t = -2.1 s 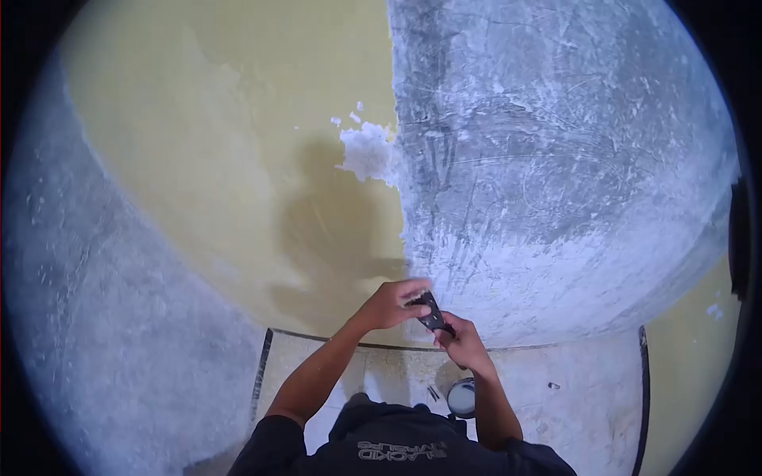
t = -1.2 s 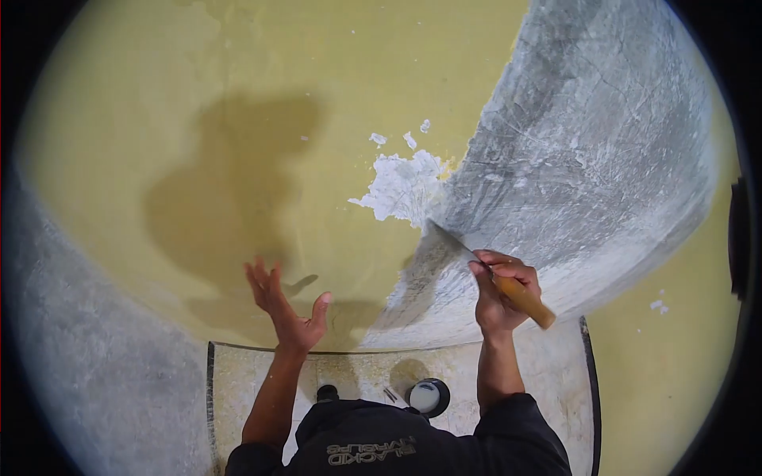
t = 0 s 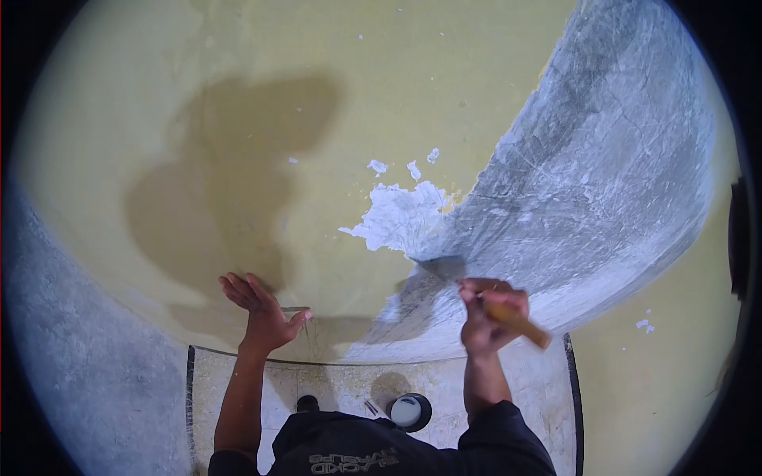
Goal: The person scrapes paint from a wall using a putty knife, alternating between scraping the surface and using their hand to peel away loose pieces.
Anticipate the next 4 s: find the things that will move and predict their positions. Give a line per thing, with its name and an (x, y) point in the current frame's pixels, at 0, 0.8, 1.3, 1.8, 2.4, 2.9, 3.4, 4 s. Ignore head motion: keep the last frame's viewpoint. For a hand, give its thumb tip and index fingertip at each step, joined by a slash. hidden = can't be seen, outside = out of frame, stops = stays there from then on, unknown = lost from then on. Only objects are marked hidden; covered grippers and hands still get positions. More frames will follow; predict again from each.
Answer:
putty knife with wooden handle: (479, 300) (473, 298) (470, 298) (484, 292) (462, 298) (478, 291) (470, 298) (473, 303)
left hand: (307, 311)/(244, 276) (308, 314)/(244, 277) (307, 314)/(244, 277) (314, 315)/(249, 278) (309, 228)/(291, 177) unknown
right hand: (462, 289)/(489, 294) (457, 290)/(484, 295) (460, 289)/(481, 294) (470, 281)/(498, 286) (438, 285)/(458, 286) (450, 282)/(477, 282) (455, 288)/(482, 295) (455, 291)/(482, 299)

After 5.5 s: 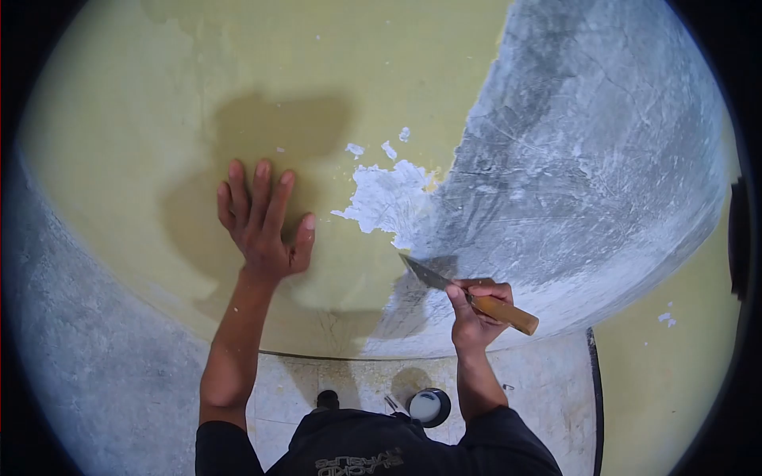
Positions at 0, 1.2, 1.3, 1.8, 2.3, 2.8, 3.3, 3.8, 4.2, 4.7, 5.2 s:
putty knife with wooden handle: (464, 296) (429, 329) (430, 322) (430, 307) (443, 312) (421, 298) (433, 303) (432, 301) (429, 299) (425, 296) (433, 295)
left hand: (308, 218)/(286, 173) (338, 303)/(290, 273) (331, 299)/(277, 267) (330, 296)/(283, 271) (328, 298)/(285, 273) unknown
right hand: (445, 290)/(477, 290) (423, 332)/(420, 340) (423, 323)/(423, 328) (416, 306)/(422, 307) (428, 311)/(432, 313) (409, 296)/(416, 301) (415, 295)/(426, 298) (414, 289)/(429, 301) (408, 288)/(420, 298) (406, 286)/(418, 293) (410, 283)/(429, 295)

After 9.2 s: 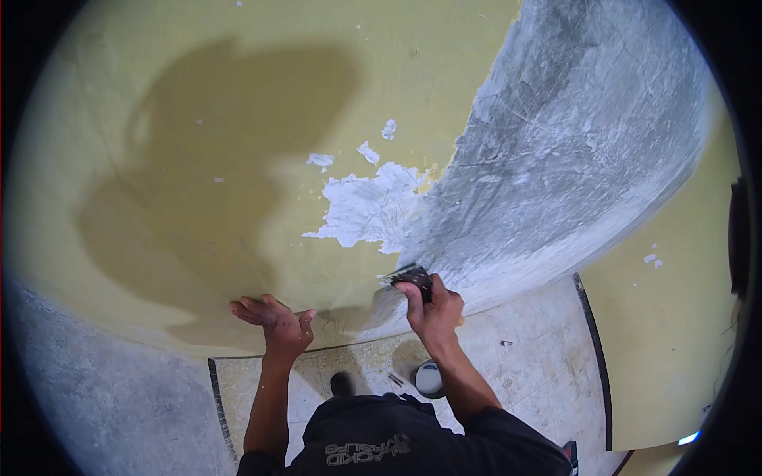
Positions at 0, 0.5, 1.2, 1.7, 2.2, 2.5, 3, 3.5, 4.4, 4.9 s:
putty knife with wooden handle: (424, 290) (420, 295) (410, 293) (453, 343) (437, 311) (434, 290) (424, 287) (423, 279) (402, 312) (421, 362)
left hand: (309, 311)/(262, 298) (313, 309)/(262, 296) (323, 321)/(265, 296) (372, 315)/(378, 288) (318, 308)/(228, 293) (303, 306)/(232, 291) (302, 310)/(238, 293) (304, 310)/(237, 294) (324, 335)/(244, 301) (405, 339)/(403, 325)
right hand: (400, 283)/(417, 290) (401, 289)/(418, 298) (388, 289)/(399, 294) (444, 339)/(440, 337) (418, 308)/(426, 311) (407, 278)/(420, 289) (402, 278)/(412, 279) (400, 264)/(406, 269) (387, 309)/(385, 311) (411, 370)/(411, 366)

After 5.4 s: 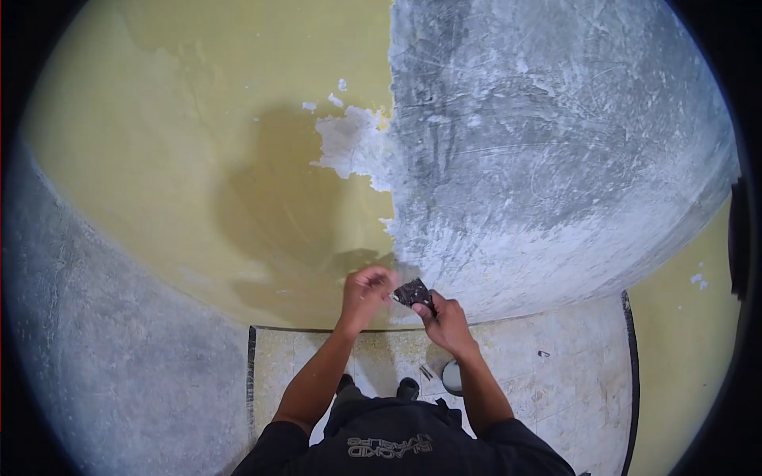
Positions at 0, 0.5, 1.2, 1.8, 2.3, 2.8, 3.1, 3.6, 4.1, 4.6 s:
putty knife with wooden handle: (425, 305) (422, 239) (410, 233) (413, 230) (424, 241) (421, 237) (428, 243) (419, 229) (418, 222) (430, 232)
left hand: (395, 279)/(396, 274) (269, 203)/(262, 188) (279, 202)/(267, 195) (277, 206)/(262, 199) (280, 201)/(262, 195) (278, 203)/(260, 195) (279, 207)/(261, 199) (279, 200)/(261, 195) (275, 206)/(259, 194) (275, 205)/(258, 194)
right hand: (413, 306)/(425, 303) (404, 230)/(422, 247) (397, 215)/(407, 234) (396, 216)/(408, 229) (412, 225)/(420, 239) (406, 223)/(416, 240) (412, 227)/(424, 244) (404, 215)/(415, 227) (401, 212)/(414, 225) (413, 217)/(431, 238)

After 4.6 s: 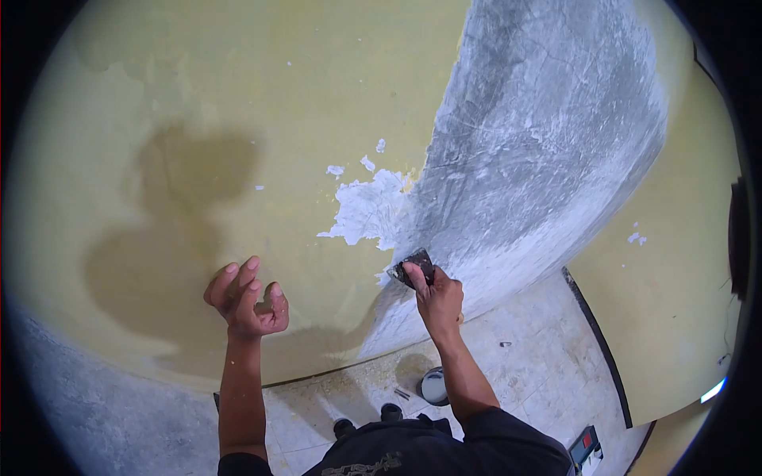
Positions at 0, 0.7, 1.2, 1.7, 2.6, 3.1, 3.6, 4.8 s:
putty knife with wooden handle: (425, 276) (424, 275) (435, 274) (421, 267) (432, 271) (429, 267) (420, 261) (461, 349)
left hand: (265, 284)/(252, 278) (266, 285)/(251, 279) (269, 285)/(255, 281) (269, 288)/(256, 286) (271, 286)/(254, 281) (275, 287)/(259, 284) (270, 289)/(254, 282) (419, 339)/(417, 312)
right hand: (408, 266)/(424, 281) (402, 265)/(426, 280) (415, 261)/(432, 280) (395, 263)/(426, 272) (408, 262)/(436, 275) (408, 261)/(440, 274) (391, 258)/(428, 267) (455, 345)/(450, 347)

